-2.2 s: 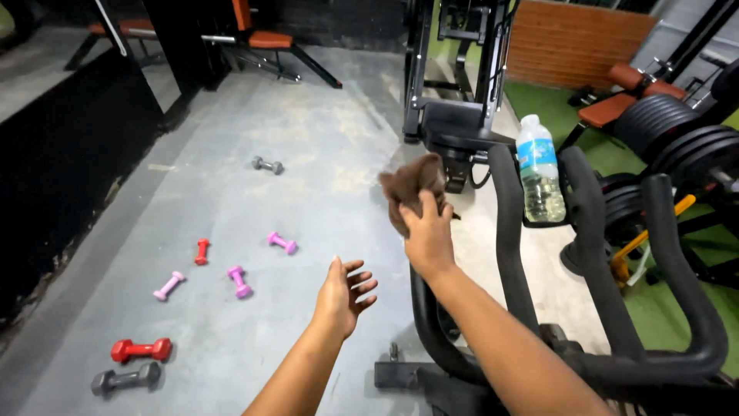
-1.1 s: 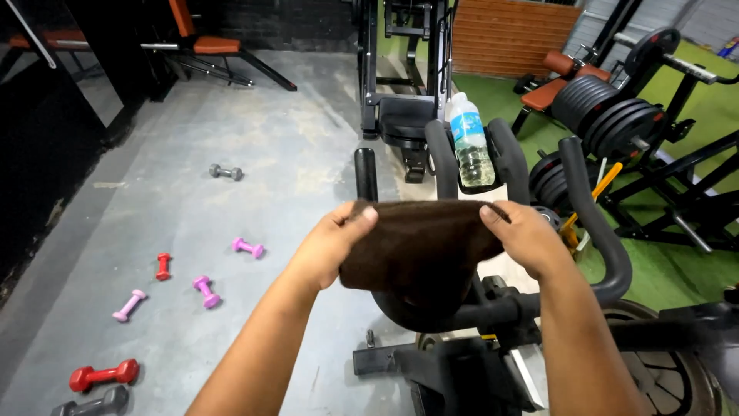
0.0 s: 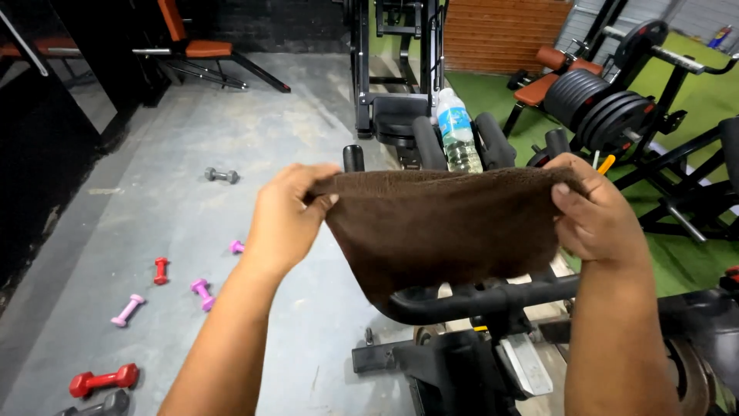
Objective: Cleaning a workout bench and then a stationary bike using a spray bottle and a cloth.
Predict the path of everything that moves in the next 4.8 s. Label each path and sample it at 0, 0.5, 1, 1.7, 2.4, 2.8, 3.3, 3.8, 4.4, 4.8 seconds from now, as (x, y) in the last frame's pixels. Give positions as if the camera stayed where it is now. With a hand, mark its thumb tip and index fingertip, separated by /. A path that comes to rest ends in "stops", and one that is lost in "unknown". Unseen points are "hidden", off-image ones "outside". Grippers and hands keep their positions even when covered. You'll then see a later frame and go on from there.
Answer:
brown cloth: (445, 229) (426, 260) (402, 211) (349, 242) (353, 228) (385, 336) (463, 307) (527, 312) (478, 308) (465, 153)
left hand: (335, 197)/(333, 172) (438, 208)/(419, 182) (397, 189)/(406, 182) (315, 251)/(317, 250) (297, 256)/(303, 255) (359, 245)/(339, 233) (380, 272)/(345, 235) (380, 269)/(345, 232) (405, 289)/(395, 252) (424, 301)/(401, 284)
right hand: (563, 180)/(549, 177) (431, 226)/(440, 192) (444, 218)/(406, 238) (359, 269)/(346, 238) (362, 268)/(340, 249) (411, 366)/(399, 355) (471, 345)/(458, 319) (538, 336)/(530, 324) (485, 338)/(482, 299) (464, 178)/(471, 140)

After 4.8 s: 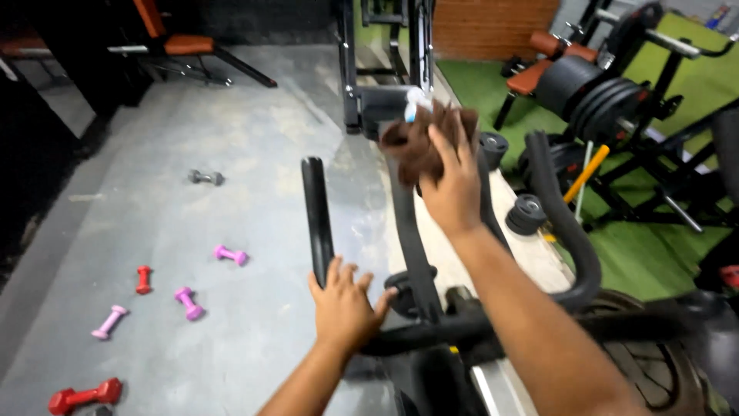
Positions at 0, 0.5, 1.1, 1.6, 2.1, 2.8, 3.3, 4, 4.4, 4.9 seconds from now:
brown cloth: (425, 141) (388, 136) (397, 266) (391, 137) (410, 241) (442, 278) (428, 267) (430, 182) (404, 210) (405, 267)
left hand: (390, 291)/(369, 275) (381, 275)/(360, 258) (381, 259)/(363, 220) (385, 263)/(363, 230) (381, 259)/(366, 234) (432, 219)/(436, 220) (372, 249)/(378, 248) (364, 243)/(368, 241) (360, 244)/(382, 242) (350, 244)/(371, 241)
right hand: (426, 167)/(429, 128) (386, 175)/(375, 159) (402, 288)/(394, 276) (388, 178)/(377, 157) (435, 275)/(412, 247) (451, 271)/(437, 258) (411, 295)/(408, 272) (429, 193)/(454, 174) (397, 245)/(390, 205) (422, 270)/(414, 249)

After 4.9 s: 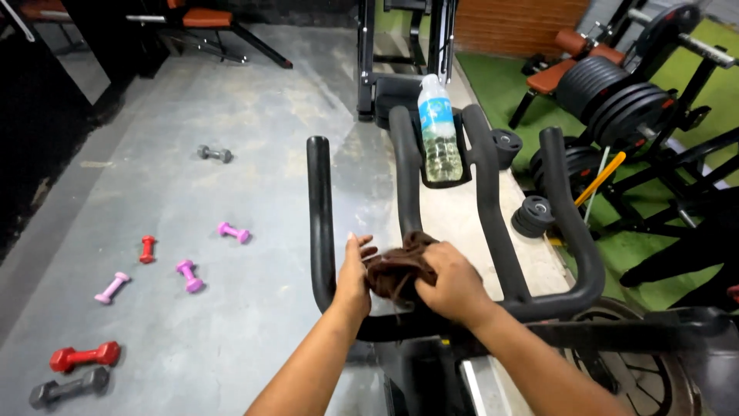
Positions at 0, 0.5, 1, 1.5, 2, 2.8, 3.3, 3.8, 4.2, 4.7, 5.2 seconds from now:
brown cloth: (401, 268) (408, 202) (415, 141) (411, 172) (450, 279) (511, 312) (498, 301) (497, 279) (496, 278) (496, 335) (484, 334)
left hand: (349, 238)/(371, 237) (353, 239)/(364, 236) (425, 275)/(413, 242) (445, 287)/(431, 240) (443, 282)/(432, 237) (450, 289)/(446, 249) (448, 291)/(442, 254) (447, 287)/(432, 248) (445, 286)/(430, 249) (452, 287)/(436, 249) (450, 288)/(442, 276)
right hand: (418, 272)/(412, 251) (402, 235)/(397, 220) (420, 159)/(424, 145) (399, 209)/(397, 194) (425, 322)/(416, 302) (529, 344)/(531, 334) (495, 339)/(484, 305) (448, 294)/(455, 290) (450, 288)/(451, 284) (482, 378)/(475, 356) (482, 376)/(467, 333)

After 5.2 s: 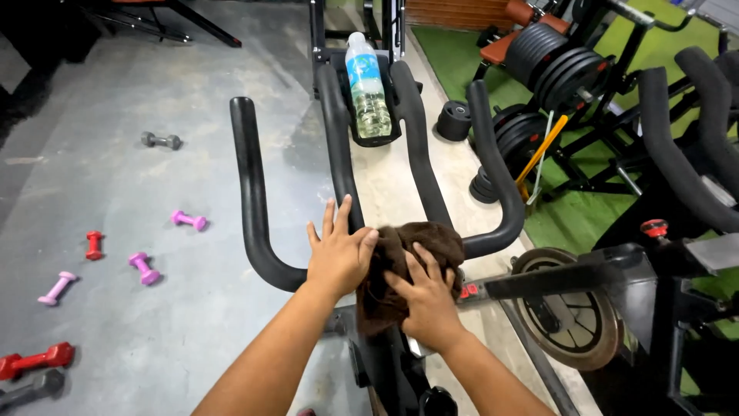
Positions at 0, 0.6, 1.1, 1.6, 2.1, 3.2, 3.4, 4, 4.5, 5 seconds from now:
brown cloth: (406, 272) (422, 136) (404, 186) (420, 145) (388, 111) (403, 218) (401, 199) (486, 238) (491, 109) (484, 126)
left hand: (375, 237)/(371, 231) (376, 234)/(359, 194) (364, 235)/(361, 197) (366, 240)/(360, 199) (368, 240)/(361, 199) (355, 223)/(350, 188) (363, 202)/(350, 178) (471, 225)/(463, 186) (490, 263)/(462, 221) (485, 263)/(457, 221)
right hand: (408, 307)/(391, 273) (415, 175)/(444, 119) (409, 204)/(414, 167) (424, 167)/(430, 119) (383, 132)/(380, 83) (410, 210)/(407, 207) (396, 209)/(400, 181) (497, 239)/(490, 229) (496, 124)/(494, 107) (476, 161)/(473, 146)

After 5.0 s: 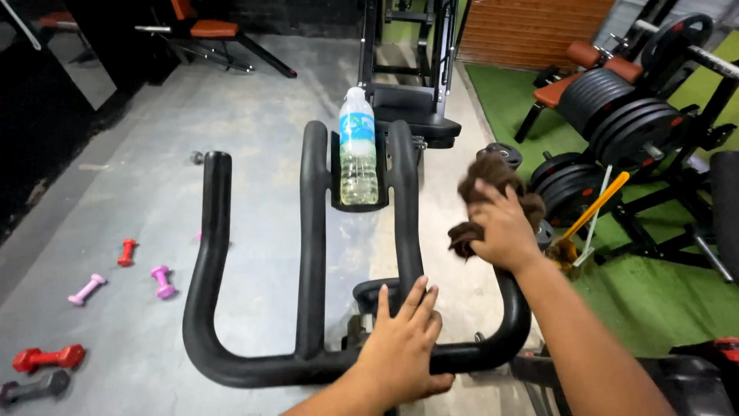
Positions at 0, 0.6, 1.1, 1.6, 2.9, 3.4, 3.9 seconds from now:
brown cloth: (494, 199) (497, 271) (483, 339) (384, 371) (374, 412) (379, 401) (401, 399)
left hand: (449, 381)/(431, 316) (454, 364)/(432, 302) (422, 353)/(426, 308) (337, 373)/(353, 318) (310, 376)/(309, 313) (307, 377)/(304, 312) (307, 385)/(307, 315)
right hand: (479, 238)/(478, 219) (483, 304)/(478, 278) (468, 367)/(475, 339) outside/(365, 388) outside/(386, 404) (377, 406)/(420, 377) (407, 415)/(421, 392)

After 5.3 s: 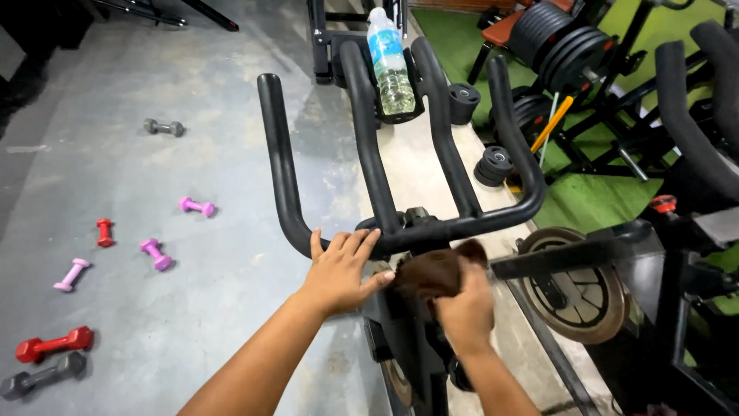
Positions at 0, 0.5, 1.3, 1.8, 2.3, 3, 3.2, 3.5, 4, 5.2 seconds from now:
brown cloth: (436, 273) (444, 278) (434, 274) (512, 336) (462, 358) (492, 364) (457, 350) (485, 393) (463, 363) (461, 344)
left hand: (391, 275)/(375, 231) (393, 279)/(372, 230) (396, 273)/(380, 221) (402, 275)/(388, 219) (397, 278)/(385, 222) (408, 274)/(387, 224) (403, 273)/(382, 225) (402, 276)/(374, 230) (474, 387)/(461, 339) (449, 385)/(410, 351)
right hand: (443, 292)/(460, 256) (460, 272)/(456, 265) (428, 302)/(464, 245) (510, 340)/(522, 312) (466, 339)/(487, 328) (492, 375)/(489, 338) (469, 387)/(454, 345) (471, 349)/(480, 347) (454, 344)/(443, 348) (469, 320)/(480, 297)

